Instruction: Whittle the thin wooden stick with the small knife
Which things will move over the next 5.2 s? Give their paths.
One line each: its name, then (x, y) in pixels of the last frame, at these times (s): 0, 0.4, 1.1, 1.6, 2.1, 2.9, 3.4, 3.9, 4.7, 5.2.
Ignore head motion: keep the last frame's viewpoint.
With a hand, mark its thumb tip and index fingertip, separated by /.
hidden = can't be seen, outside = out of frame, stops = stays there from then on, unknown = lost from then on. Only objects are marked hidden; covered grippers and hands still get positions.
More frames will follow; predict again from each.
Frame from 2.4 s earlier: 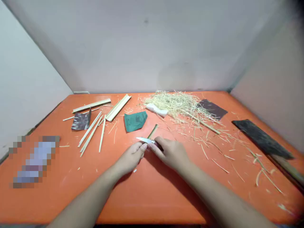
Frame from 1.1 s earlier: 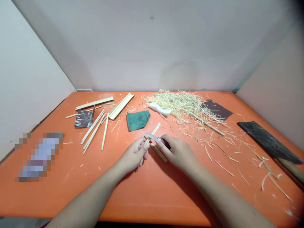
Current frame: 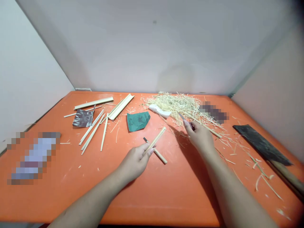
thin bamboo stick: (153, 144) (150, 141) (157, 146) (147, 138) (152, 143) (149, 140) (144, 140) (140, 135) (157, 142) (148, 138)
small knife with dark red handle: (188, 123) (165, 137) (180, 125) (155, 142) (186, 121) (166, 133) (200, 119) (156, 148) (190, 125) (162, 140)
left hand: (153, 149)/(155, 151) (148, 141)/(151, 147) (153, 145)/(151, 154) (146, 140)/(147, 147) (150, 145)/(149, 154) (148, 140)/(147, 149) (147, 137)/(147, 145) (142, 133)/(144, 131) unknown
right hand: (182, 123)/(186, 133) (162, 138)/(166, 144) (174, 128)/(178, 136) (154, 144)/(159, 148) (181, 123)/(185, 133) (161, 135)/(166, 140) (198, 116)/(199, 128) (146, 160)/(152, 156) (177, 128)/(183, 129) (162, 140)/(163, 144)

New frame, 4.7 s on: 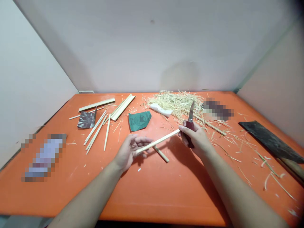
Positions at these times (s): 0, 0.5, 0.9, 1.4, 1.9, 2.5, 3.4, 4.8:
thin bamboo stick: (158, 141) (149, 137) (150, 134) (152, 135) (157, 138) (154, 135) (153, 135) (160, 139)
small knife with dark red handle: (190, 123) (162, 139) (154, 143) (156, 144) (171, 130) (158, 143) (188, 121) (182, 126)
right hand: (177, 126)/(184, 127) (162, 139)/(163, 142) (155, 145)/(157, 149) (155, 146)/(159, 149) (168, 131)/(171, 137) (157, 144)/(160, 148) (185, 122)/(186, 129) (173, 126)/(174, 129)

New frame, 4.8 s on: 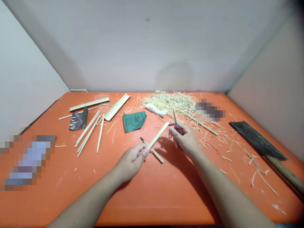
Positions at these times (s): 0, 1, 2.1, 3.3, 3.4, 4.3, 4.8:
thin bamboo stick: (155, 140) (149, 135) (150, 140) (148, 139) (148, 140) stops
small knife with dark red handle: (177, 127) (151, 143) (156, 139) (150, 146) (154, 143) (154, 142) (160, 138)
left hand: (149, 149)/(151, 154) (145, 144)/(147, 147) (152, 154)/(152, 139) (145, 146)/(146, 156) stops
right hand: (168, 127)/(169, 129) (151, 146)/(154, 150) (154, 141)/(154, 139) (151, 146)/(154, 153) (152, 144)/(155, 151) (153, 144)/(156, 151) (157, 140)/(160, 148)

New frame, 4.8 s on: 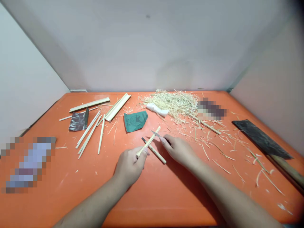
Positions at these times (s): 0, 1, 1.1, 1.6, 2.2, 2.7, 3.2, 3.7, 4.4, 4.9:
thin bamboo stick: (149, 142) (149, 144) (149, 143) (149, 143) (150, 140) (162, 142) (157, 146) (156, 147) (136, 135) (129, 138)
small knife with dark red handle: (161, 138) (156, 142) (156, 143) (163, 137) (166, 132) (182, 128) (174, 134) (171, 135) (158, 148) (160, 146)
left hand: (145, 148)/(147, 158) (146, 150)/(148, 159) (146, 150)/(148, 159) (145, 149)/(148, 160) (144, 146)/(147, 157) (157, 156)/(163, 159) (154, 154)/(158, 158) (156, 155)/(156, 162) (143, 138)/(146, 138) (142, 138)/(141, 141)
right hand: (159, 140)/(162, 149) (157, 142)/(160, 150) (157, 142)/(159, 150) (161, 138)/(164, 147) (164, 132)/(167, 142) (170, 131)/(172, 134) (160, 139)/(163, 139) (160, 139)/(162, 142) (149, 156)/(160, 158) (151, 153)/(151, 151)

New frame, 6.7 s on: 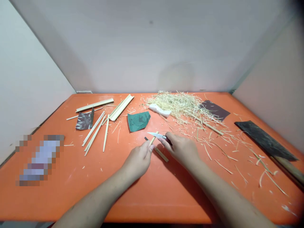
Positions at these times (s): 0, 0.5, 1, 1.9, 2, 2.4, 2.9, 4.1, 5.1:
thin bamboo stick: (150, 144) (146, 145) (148, 154) (144, 159) (145, 159) (146, 159) (146, 155) (141, 134) (154, 143)
small knife with dark red handle: (163, 137) (162, 132) (155, 121) (168, 126) (168, 127) (173, 128) (162, 133) (174, 129) (166, 130)
left hand: (153, 146)/(155, 151) (151, 142)/(153, 148) (150, 129)/(151, 139) (154, 138)/(152, 148) (155, 139)/(154, 149) (158, 141)/(155, 151) (154, 138)/(152, 149) (153, 137)/(151, 134) (160, 146)/(161, 146)
right hand: (160, 138)/(167, 142) (158, 134)/(169, 136) (158, 119)/(158, 118) (156, 128)/(157, 127) (155, 131)/(159, 129) (163, 127)/(166, 135) (157, 134)/(166, 141) (164, 127)/(166, 134) (154, 136)/(154, 132)

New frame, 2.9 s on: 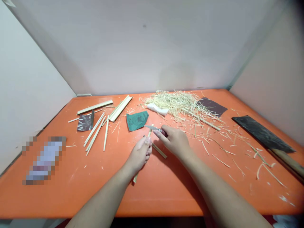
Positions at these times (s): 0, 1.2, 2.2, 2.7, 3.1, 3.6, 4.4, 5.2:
thin bamboo stick: (144, 152) (139, 132) (152, 140) (148, 137) (149, 138) (151, 138) (149, 132) (153, 133)
small knife with dark red handle: (160, 130) (170, 126) (162, 127) (159, 129) (159, 139) (161, 137) (159, 140) (161, 135)
left hand: (151, 135)/(150, 146) (150, 134)/(148, 132) (157, 143)/(158, 143) (153, 140)/(154, 142) (153, 144)/(155, 142) (152, 144)/(154, 142) (151, 136)/(152, 140) (153, 139)/(155, 136)
right hand: (154, 131)/(163, 138) (160, 124)/(163, 131) (151, 133)/(152, 130) (157, 131)/(163, 137) (157, 140)/(163, 145) (159, 138)/(165, 145) (158, 141)/(162, 148) (162, 136)/(162, 139)

